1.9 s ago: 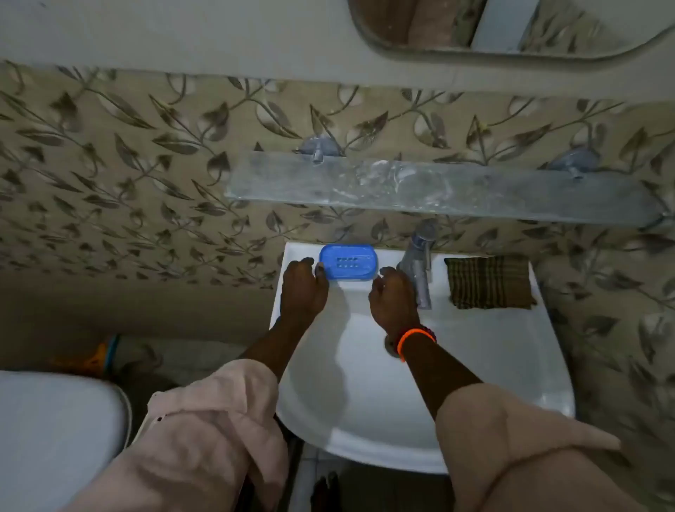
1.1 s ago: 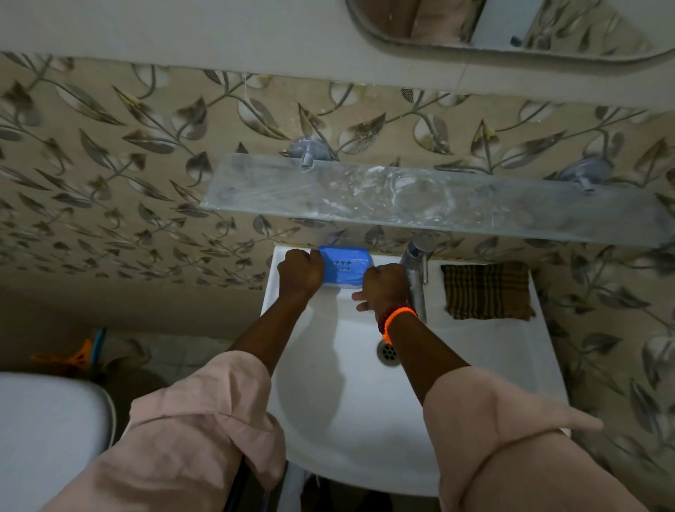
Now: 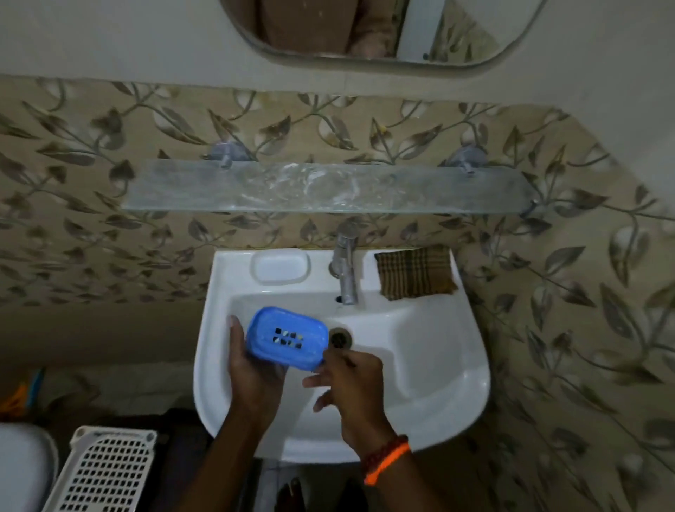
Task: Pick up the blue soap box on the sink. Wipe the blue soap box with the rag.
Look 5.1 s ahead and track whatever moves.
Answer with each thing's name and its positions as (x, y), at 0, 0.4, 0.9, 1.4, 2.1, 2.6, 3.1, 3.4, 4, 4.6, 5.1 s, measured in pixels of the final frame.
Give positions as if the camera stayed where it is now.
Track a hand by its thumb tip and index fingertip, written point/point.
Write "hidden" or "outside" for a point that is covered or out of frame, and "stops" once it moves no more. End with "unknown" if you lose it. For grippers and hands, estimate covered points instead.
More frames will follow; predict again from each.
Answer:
blue plastic soap box: (287, 338) (322, 354) (334, 372) (341, 363) (348, 397) (342, 385) (327, 413) (333, 403) (331, 393) (328, 370) (321, 380)
brown checked rag: (415, 272) (415, 272) (415, 272) (423, 294) (372, 366) (346, 431) (342, 387) (357, 375) (352, 391) (343, 431) (333, 440)
left hand: (238, 315)/(281, 311) (278, 321)/(334, 328) (292, 332)/(345, 350) (301, 314)/(355, 337) (327, 328)/(380, 361) (317, 331)/(369, 361) (318, 335)/(367, 365) (316, 333)/(365, 360) (318, 317)/(364, 343) (298, 303)/(358, 322) (285, 315)/(351, 328)
right hand: (324, 354)/(316, 361) (387, 350)/(384, 368) (402, 295)/(400, 285) (436, 271)/(438, 282) (353, 366)/(373, 342) (330, 432)/(321, 413) (327, 399)/(323, 379) (355, 381)/(354, 355) (334, 395)/(324, 377) (326, 434)/(311, 420) (327, 455)/(308, 432)

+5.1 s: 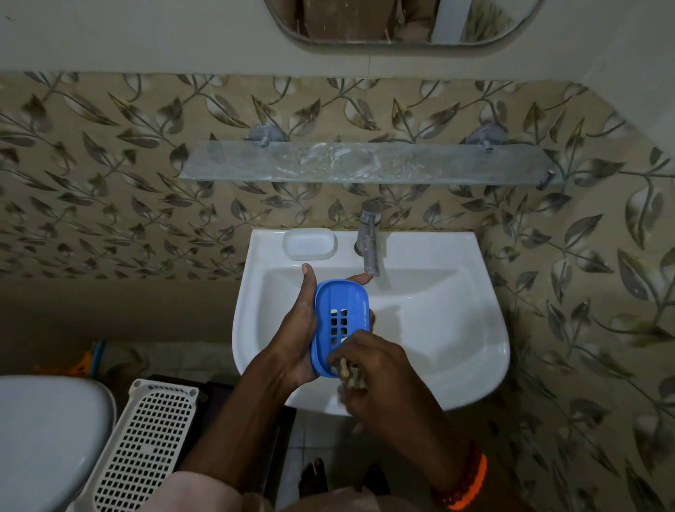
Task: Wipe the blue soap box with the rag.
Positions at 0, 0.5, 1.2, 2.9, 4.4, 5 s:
blue plastic soap box: (341, 325) (344, 320) (332, 350) (331, 332) (328, 345) (331, 341)
brown checked rag: (350, 375) (353, 382) (346, 355) (325, 390) (351, 428) (345, 432)
left hand: (311, 266)/(369, 283) (314, 265)/(370, 285) (312, 287)/(362, 311) (304, 281)/(358, 296) (306, 274)/(360, 304) (299, 275)/(350, 300)
right hand: (344, 386)/(328, 362) (344, 355)/(334, 331) (336, 356)/(329, 330) (324, 397)/(312, 365) (343, 346)/(345, 352) (331, 368)/(341, 360)

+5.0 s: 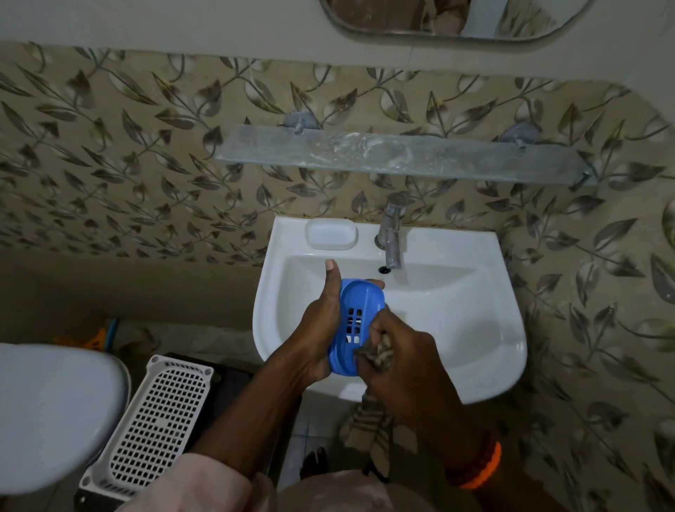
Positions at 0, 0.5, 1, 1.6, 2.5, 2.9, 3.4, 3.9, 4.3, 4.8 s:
blue plastic soap box: (356, 326) (353, 331) (352, 346) (354, 348) (350, 343) (353, 337) (357, 331) (359, 322) stops
brown checked rag: (371, 412) (368, 400) (383, 322) (381, 320) (367, 384) (368, 384) (381, 391) (372, 391) (386, 377) (369, 403)
left hand: (330, 259)/(376, 288) (330, 266)/(375, 295) (334, 281)/(373, 309) (341, 284)/(377, 313) (338, 273)/(365, 309) (341, 271)/(365, 301) (346, 265)/(369, 293) (341, 258)/(378, 277) (335, 256)/(379, 278) (336, 264)/(378, 275)
right hand: (358, 351)/(371, 343) (360, 333)/(372, 326) (366, 312)/(377, 313) (370, 313)/(381, 311) (368, 334)/(375, 334) (368, 339)/(374, 340) (374, 316)/(381, 317) (363, 352)/(376, 349) (368, 344)/(384, 337) (363, 349)/(370, 340)

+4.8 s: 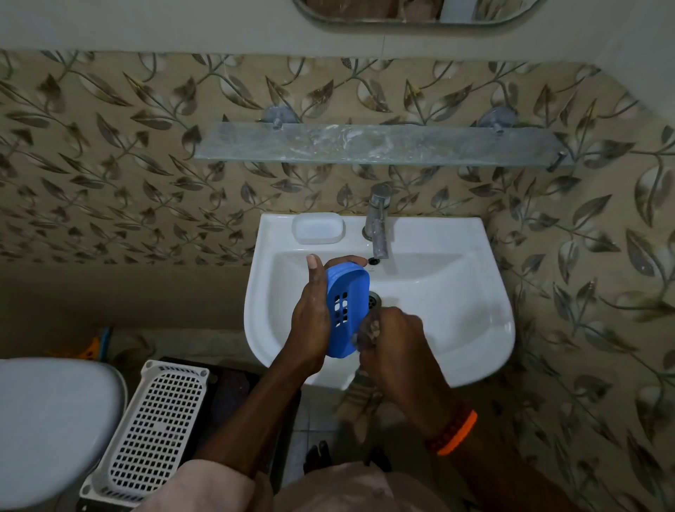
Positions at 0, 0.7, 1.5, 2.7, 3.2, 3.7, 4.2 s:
blue plastic soap box: (346, 309) (344, 310) (341, 315) (339, 326) (344, 321) (335, 325) (341, 322)
brown checked rag: (361, 391) (359, 343) (369, 370) (401, 350) (371, 363) (376, 353) (373, 359)
left hand: (319, 255)/(363, 264) (311, 261)/(356, 266) (312, 260)/(359, 274) (356, 317)/(360, 300) (362, 333)/(366, 295) stops
right hand: (353, 338)/(359, 329) (351, 346)/(356, 345) (354, 308)/(352, 291) (394, 311)/(393, 298) (377, 341)/(369, 308) (362, 360)/(347, 322) (377, 337)/(368, 306)

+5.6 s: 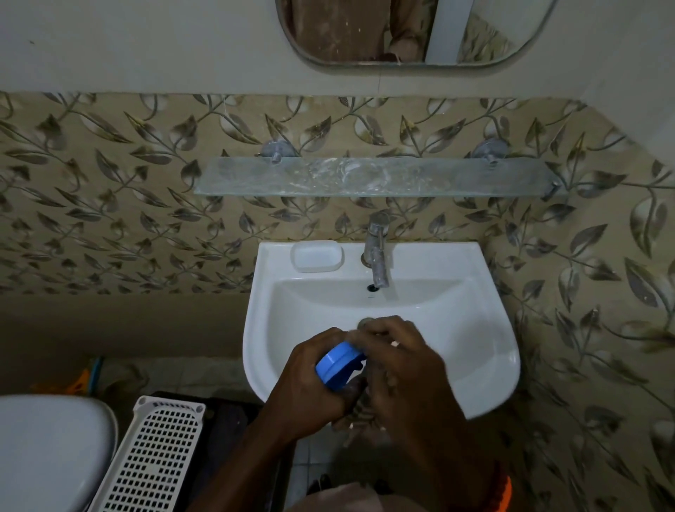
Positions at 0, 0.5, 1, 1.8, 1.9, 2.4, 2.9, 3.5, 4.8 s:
blue plastic soap box: (340, 365) (330, 357) (335, 345) (354, 342) (353, 346) (334, 354) (342, 353) (336, 349) (328, 357)
brown checked rag: (361, 410) (354, 416) (371, 401) (395, 408) (395, 397) (353, 390) (369, 389) (364, 383) (379, 386)
left hand: (361, 378)/(361, 350) (356, 364)/(359, 334) (368, 356)/(364, 321) (348, 337)/(324, 337) (355, 352)/(340, 343) (350, 349)/(357, 359) (351, 355)/(364, 336) (340, 348)/(356, 339) (335, 352)/(343, 345)
right hand: (370, 371)/(359, 342) (360, 376)/(344, 347) (379, 346)/(382, 340) (405, 360)/(400, 347) (410, 353)/(405, 339) (344, 366)/(338, 354) (378, 381)/(376, 329) (374, 355)/(371, 325) (364, 384)/(357, 344)

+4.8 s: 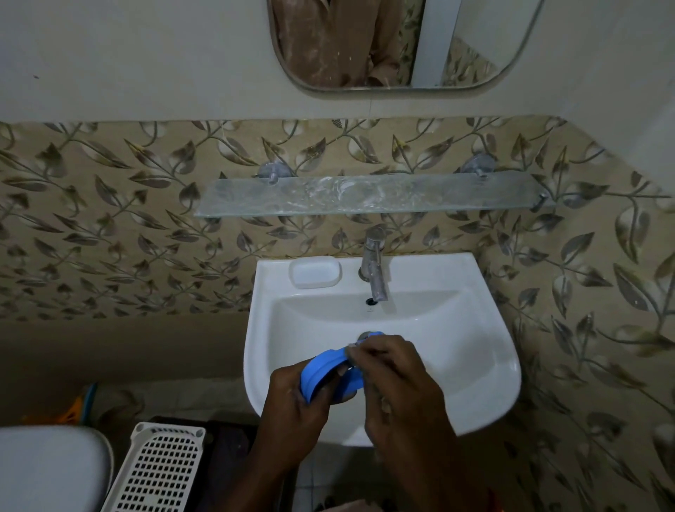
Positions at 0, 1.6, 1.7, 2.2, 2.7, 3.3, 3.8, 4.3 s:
blue plastic soap box: (332, 374) (353, 378) (360, 384) (350, 384) (344, 380) (347, 377) (352, 385) (357, 364)
brown checked rag: (384, 401) (395, 399) (412, 389) (408, 413) (388, 387) (381, 407) (376, 425) (389, 417)
left hand: (339, 368)/(347, 361) (375, 423)/(364, 357) (379, 433)/(376, 360) (377, 391)/(384, 357) (374, 398)/(373, 363) (364, 393)/(378, 359) (368, 398)/(390, 356) (374, 362)/(376, 348)
right hand: (368, 399)/(360, 359) (393, 336)/(380, 325) (405, 344)/(401, 336) (385, 383)/(365, 353) (365, 388)/(348, 368) (373, 401)/(341, 373) (389, 376)/(370, 352) (404, 361)/(400, 338)

